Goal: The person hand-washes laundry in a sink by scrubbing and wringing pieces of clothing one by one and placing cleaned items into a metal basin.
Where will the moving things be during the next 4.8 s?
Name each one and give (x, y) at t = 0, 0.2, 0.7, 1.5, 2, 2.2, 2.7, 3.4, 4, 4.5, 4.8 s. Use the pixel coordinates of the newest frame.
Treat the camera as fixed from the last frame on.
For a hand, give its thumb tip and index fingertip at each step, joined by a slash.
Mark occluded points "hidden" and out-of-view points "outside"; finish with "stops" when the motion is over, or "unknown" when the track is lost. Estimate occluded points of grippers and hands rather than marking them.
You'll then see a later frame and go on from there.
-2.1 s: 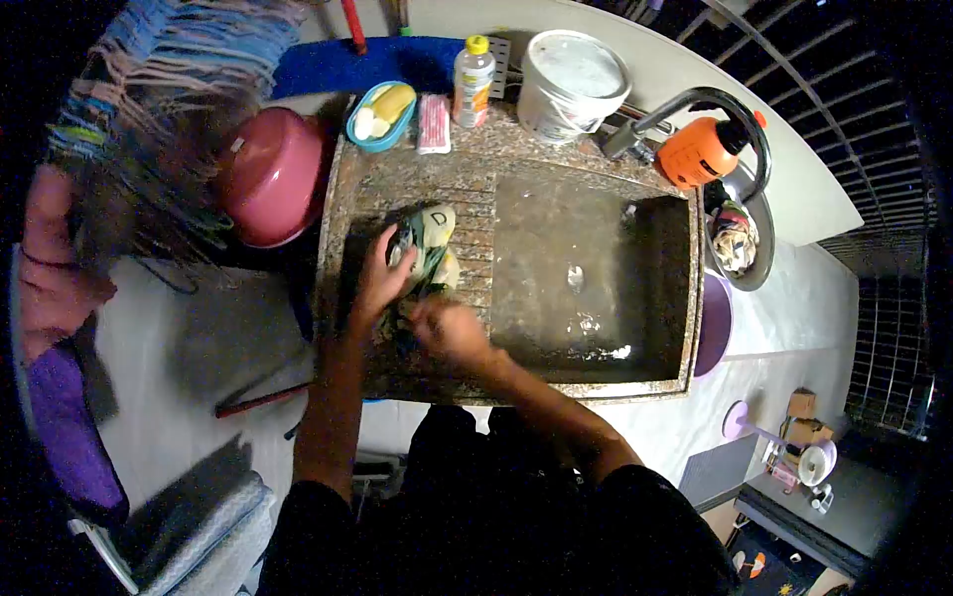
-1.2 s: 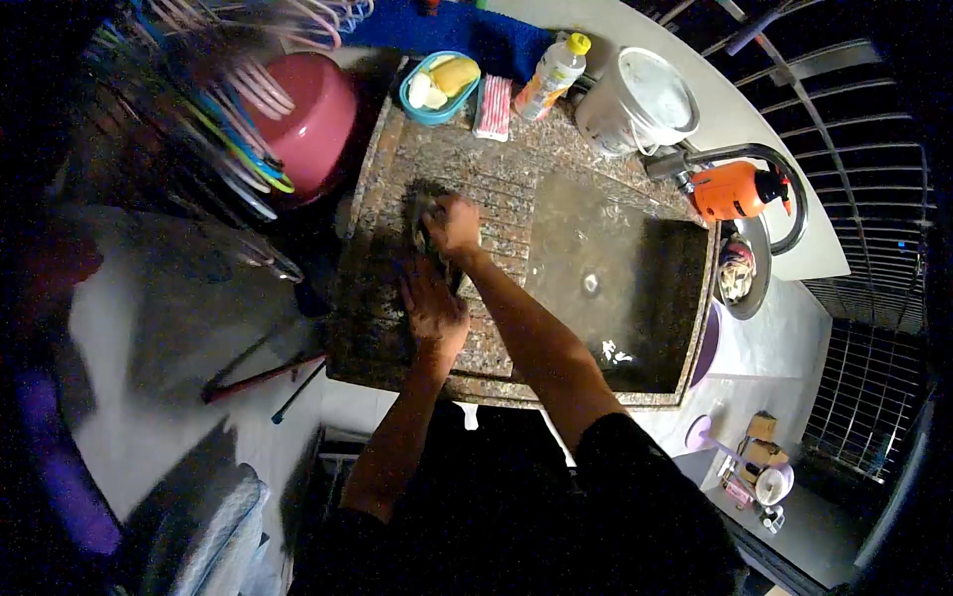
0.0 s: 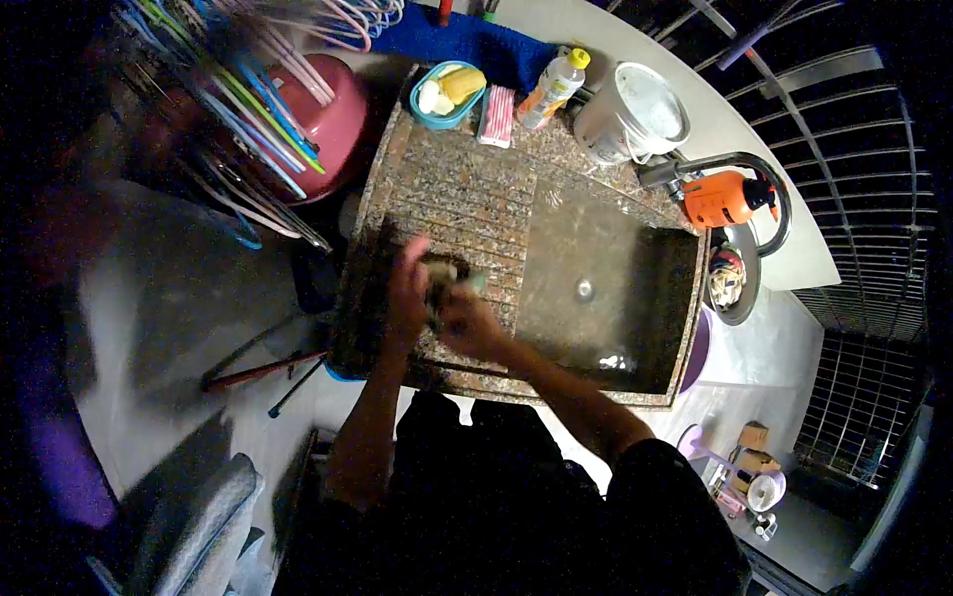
green and cream patterned garment: (444, 283) (464, 297) (455, 279) (560, 280) (550, 294) (538, 280) (553, 270) (525, 295) (549, 283) (464, 278) (456, 275)
left hand: (426, 273)/(427, 253) (454, 316)/(454, 293) (451, 266)/(440, 257) (549, 288)/(555, 259) (531, 302)/(518, 283) (514, 285)/(521, 287) (545, 248)/(567, 254) (523, 291)/(501, 284) (554, 249)/(568, 257) (474, 278)/(473, 249) (463, 279)/(454, 259)
right hand: (445, 312)/(448, 298) (460, 329)/(462, 302) (445, 273)/(452, 265) (580, 270)/(580, 268) (575, 290)/(581, 293) (571, 278)/(570, 275) (544, 298)/(558, 289) (553, 312)/(556, 290) (557, 294)/(567, 273) (481, 302)/(490, 266) (458, 289)/(462, 273)

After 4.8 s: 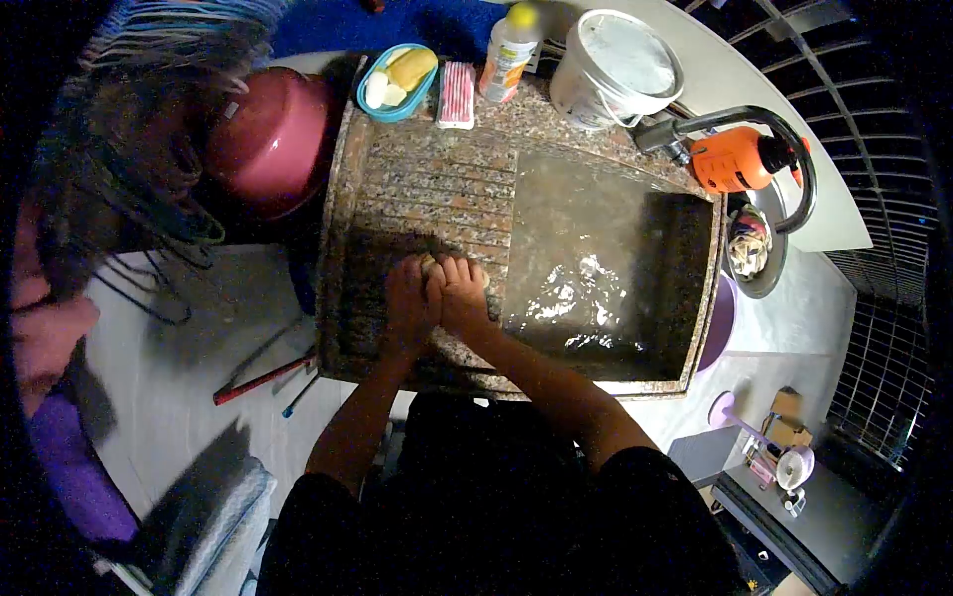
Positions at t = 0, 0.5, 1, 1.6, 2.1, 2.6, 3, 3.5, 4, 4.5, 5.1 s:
green and cream patterned garment: (433, 271) (439, 262) (454, 261) (622, 287) (781, 254) (761, 258) stops
green and cream patterned garment: hidden hidden hidden (690, 293) (690, 293) (690, 293) (683, 290) (752, 334) (581, 281) (576, 308) (650, 331)
left hand: (435, 279)/(424, 258) (438, 247)/(431, 244) (443, 246)/(437, 242) (474, 298)/(482, 283) (617, 334)/(620, 325) (721, 317)/(727, 314) (719, 313)/(724, 312) (728, 317)/(727, 307) (569, 288)/(556, 254) (563, 293)/(539, 260) (627, 289)/(617, 287)
right hand: (433, 288)/(437, 270) (437, 267)/(439, 251) (432, 266)/(436, 253) (667, 307)/(659, 305) (801, 289)/(795, 287) (682, 308)/(686, 307) (674, 288)/(670, 285) (745, 343)/(743, 318) (577, 300)/(592, 276) (596, 299)/(596, 298) (656, 328)/(660, 315)

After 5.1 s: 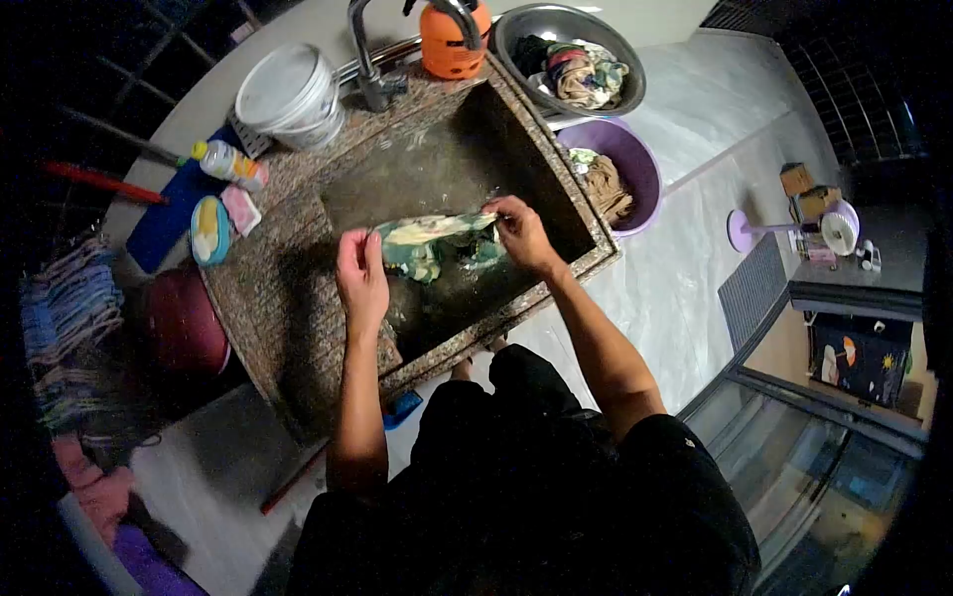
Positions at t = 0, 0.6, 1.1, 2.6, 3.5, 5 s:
green and cream patterned garment: (438, 243) (410, 252) (391, 238) (409, 228) (431, 261) (400, 222)
left hand: (372, 235)/(373, 239) (375, 204)/(368, 208) (325, 188)/(322, 190) (386, 246)/(382, 234) (376, 284)/(380, 273) (415, 249)/(403, 240)
right hand: (498, 226)/(486, 213) (452, 199)/(445, 193) (413, 183)/(403, 188) (438, 226)/(424, 182) (468, 218)/(450, 216) (427, 253)/(423, 224)

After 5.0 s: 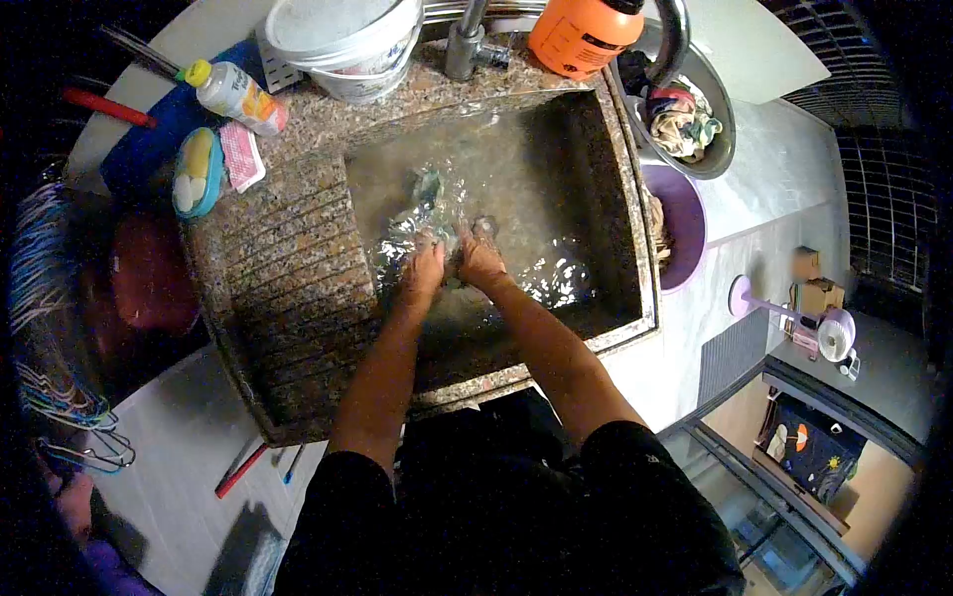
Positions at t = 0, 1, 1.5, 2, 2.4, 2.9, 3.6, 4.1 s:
green and cream patterned garment: (433, 216) (422, 466) (386, 282) (432, 246) (458, 261) (333, 279) (296, 314) (286, 297)
left hand: (438, 245)/(426, 230) (450, 375)/(398, 202) (427, 332)/(403, 304) (440, 306)/(417, 282) (451, 310)/(434, 288) (336, 361)/(318, 352) (330, 327)/(292, 310) (325, 336)/(275, 315)
right hand: (455, 261)/(458, 223) (353, 464)/(242, 427) (449, 198)/(404, 224) (428, 226)/(447, 213) (454, 226)/(453, 219) (347, 168)/(345, 180) (289, 322)/(292, 301) (274, 268)/(279, 248)

